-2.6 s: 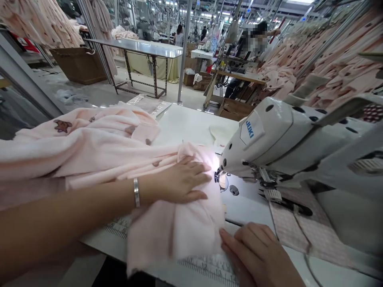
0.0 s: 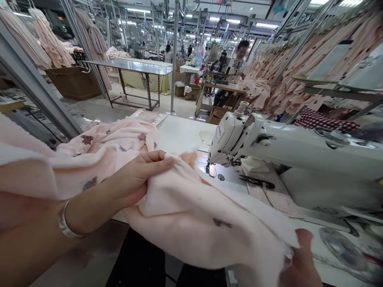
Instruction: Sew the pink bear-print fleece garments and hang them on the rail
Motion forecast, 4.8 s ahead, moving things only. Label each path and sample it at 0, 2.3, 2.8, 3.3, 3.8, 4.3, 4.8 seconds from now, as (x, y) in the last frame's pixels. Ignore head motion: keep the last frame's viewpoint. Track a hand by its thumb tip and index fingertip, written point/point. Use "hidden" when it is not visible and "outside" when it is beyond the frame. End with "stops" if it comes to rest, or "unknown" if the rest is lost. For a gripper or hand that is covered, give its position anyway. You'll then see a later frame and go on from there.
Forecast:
pink bear-print fleece garment: (144, 187) (120, 167) (135, 169) (140, 164) (144, 169) (138, 167) (135, 163)
left hand: (176, 161)/(169, 163) (199, 173)/(201, 175) (210, 190)/(211, 176) (209, 182)/(206, 177) (232, 250)/(223, 210) (221, 240)/(218, 217) (202, 231)/(200, 197)

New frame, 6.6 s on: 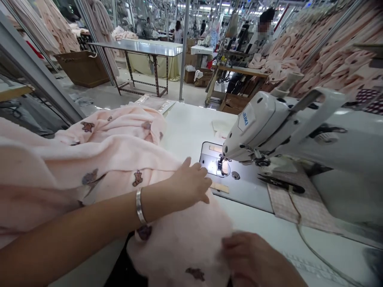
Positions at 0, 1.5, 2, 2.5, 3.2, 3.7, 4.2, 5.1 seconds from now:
pink bear-print fleece garment: (114, 171) (118, 155) (127, 182) (122, 160) (121, 171) (128, 161) (133, 155) (140, 157)
left hand: (213, 197)/(203, 190) (205, 155)/(207, 160) unknown

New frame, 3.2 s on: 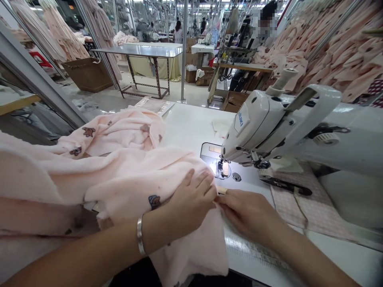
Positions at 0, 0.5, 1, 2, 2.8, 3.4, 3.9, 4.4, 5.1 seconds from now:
pink bear-print fleece garment: (120, 175) (126, 165) (130, 159) (138, 161) (141, 159) (132, 159) (134, 147) (130, 154) (127, 156)
left hand: (213, 201)/(217, 189) (217, 202)/(219, 183) (221, 195)/(220, 180) (218, 186)/(221, 188) (218, 172)/(217, 174) (213, 164)/(216, 159) (217, 145)/(219, 146) (206, 188)/(206, 190) (206, 201)/(213, 198)
right hand: (226, 199)/(217, 200) (231, 178)/(231, 173) (243, 170)/(241, 172) (243, 174)/(244, 173) (222, 192)/(218, 189) (224, 184)/(226, 187) (237, 177)/(237, 176) (216, 221)/(210, 200) (224, 206)/(222, 209)

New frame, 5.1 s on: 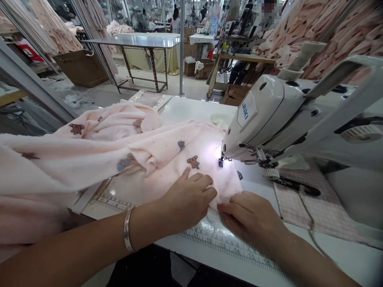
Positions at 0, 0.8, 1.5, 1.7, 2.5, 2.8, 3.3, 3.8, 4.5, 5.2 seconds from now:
pink bear-print fleece garment: (117, 155) (119, 152) (121, 150) (122, 149) (121, 149) (125, 150) (123, 147) (125, 148) (124, 148) (126, 150)
left hand: (204, 202)/(212, 199) (216, 183)/(213, 180) (214, 183)/(213, 179) (215, 171)/(215, 168) (216, 171)/(217, 164) (215, 176)/(216, 167) (217, 177)/(219, 156) (216, 177)/(215, 180) (218, 177)/(217, 180) (221, 174)/(219, 176)
right hand: (224, 207)/(222, 211) (225, 187)/(219, 187) (222, 188)/(222, 194) (223, 181)/(219, 181) (226, 182)/(219, 178) (223, 187)/(220, 189) (223, 186)/(221, 190) (222, 186)/(220, 188) (231, 178)/(224, 181) (236, 179)/(229, 174)

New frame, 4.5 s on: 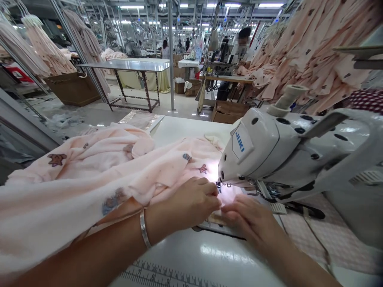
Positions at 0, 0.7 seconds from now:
right hand: (232, 207)/(224, 210) (237, 208)/(229, 200)

